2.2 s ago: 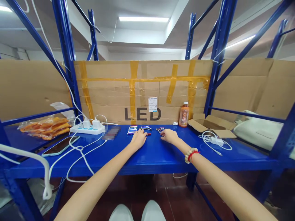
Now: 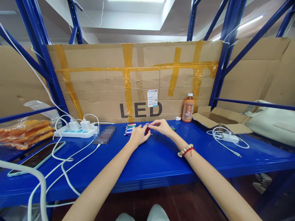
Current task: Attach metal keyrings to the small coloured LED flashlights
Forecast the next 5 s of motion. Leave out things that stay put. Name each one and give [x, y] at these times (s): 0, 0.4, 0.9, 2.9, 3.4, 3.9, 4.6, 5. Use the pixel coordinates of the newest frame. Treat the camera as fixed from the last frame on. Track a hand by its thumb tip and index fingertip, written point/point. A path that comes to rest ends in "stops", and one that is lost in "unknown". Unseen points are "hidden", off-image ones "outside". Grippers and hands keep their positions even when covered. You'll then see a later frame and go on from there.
small red LED flashlight: [147, 130] [146, 130] [146, 130] [152, 131] [152, 131] [152, 132] [146, 127] [146, 130]
right hand: [149, 126]/[149, 126] [148, 128]/[149, 128] [147, 128]/[147, 125] [152, 127]/[153, 126] [152, 127]/[153, 126] [153, 127]/[153, 126] [152, 122]/[152, 120] [169, 125]/[167, 125]

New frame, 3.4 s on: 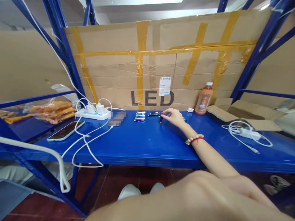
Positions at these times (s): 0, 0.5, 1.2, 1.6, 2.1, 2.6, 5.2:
small red LED flashlight: [161, 119] [160, 119] [155, 115] [155, 118] [161, 119] [155, 116] [156, 117]
left hand: outside [204, 130]/[187, 147] [157, 114]/[159, 113] [155, 118]/[156, 119] [162, 121]/[161, 120] [160, 114]/[156, 120] [160, 118]/[157, 120]
right hand: [162, 115]/[162, 114] [162, 115]/[162, 114] [162, 109]/[162, 108] [179, 115]/[177, 114] [173, 119]/[173, 118] [172, 114]/[170, 112] [176, 114]/[174, 110]

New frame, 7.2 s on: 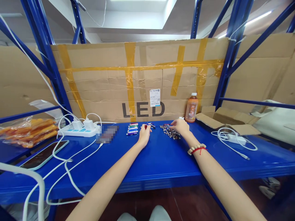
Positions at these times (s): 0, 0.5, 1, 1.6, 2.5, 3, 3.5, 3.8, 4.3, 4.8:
right hand: [171, 127]/[171, 125] [156, 126]/[156, 125] [159, 120]/[158, 123] [155, 120]/[155, 123] [151, 123]/[155, 124] unknown

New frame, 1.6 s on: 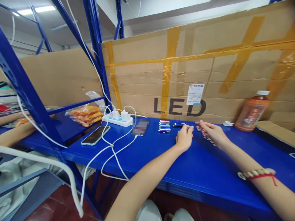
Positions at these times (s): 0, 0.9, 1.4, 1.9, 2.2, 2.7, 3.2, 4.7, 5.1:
small red LED flashlight: hidden [193, 129] [191, 127] [187, 125] [191, 125] [192, 130] [191, 129] [187, 128] [187, 128]
metal keyring with end cap: [197, 123] hidden hidden hidden [192, 125] [195, 129] [195, 129] hidden hidden
left hand: [191, 126]/[194, 131] [194, 129]/[195, 128] [191, 128]/[192, 127] [186, 126]/[190, 125] [190, 128]/[193, 128] [193, 131]/[194, 133] [192, 130]/[194, 132] [193, 128]/[189, 128] [190, 130]/[189, 127]
right hand: [198, 121]/[195, 124] [191, 124]/[194, 125] unknown

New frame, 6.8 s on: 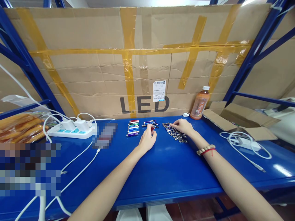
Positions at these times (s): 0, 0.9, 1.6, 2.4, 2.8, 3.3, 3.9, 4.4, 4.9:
left hand: [155, 132]/[154, 128] [154, 132]/[154, 128] [154, 132]/[154, 128] [154, 132]/[154, 128] [154, 132]/[154, 128] [151, 124]/[149, 128] [151, 127]/[150, 129] [152, 127]/[151, 129] [154, 127]/[156, 127]
right hand: [170, 124]/[173, 128] [171, 126]/[172, 127] [171, 124]/[174, 127] [173, 124]/[174, 125] [173, 122]/[174, 123] [155, 127]/[153, 125] [155, 134]/[151, 131] [155, 131]/[154, 133] [158, 125]/[154, 122]

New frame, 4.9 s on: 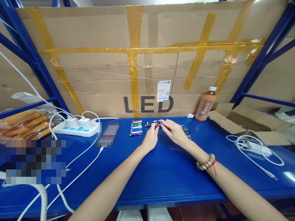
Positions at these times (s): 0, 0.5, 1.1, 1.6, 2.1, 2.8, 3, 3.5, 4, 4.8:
small red LED flashlight: [157, 126] [158, 127] [157, 127] [158, 127] [151, 128] [153, 129] [154, 129] [158, 127] [157, 127] [155, 127]
metal keyring with clasp: [159, 123] [160, 124] [160, 124] [162, 126] [157, 127] [157, 130] [158, 129] [161, 124] stops
left hand: [158, 127]/[160, 127] [159, 129]/[160, 131] [158, 129]/[160, 131] [158, 129]/[161, 130] [154, 125]/[153, 127] [155, 127]/[155, 128] [156, 127]/[156, 128] [159, 128]/[161, 129] [159, 129]/[161, 131] [157, 128]/[158, 125]
right hand: [162, 125]/[158, 122] [163, 124]/[157, 123] [161, 124]/[157, 123] [161, 128]/[156, 126] [160, 130]/[154, 126] [159, 134]/[159, 134] [160, 132]/[160, 134] [162, 126]/[159, 123] [160, 128]/[157, 124] [160, 127]/[157, 122]

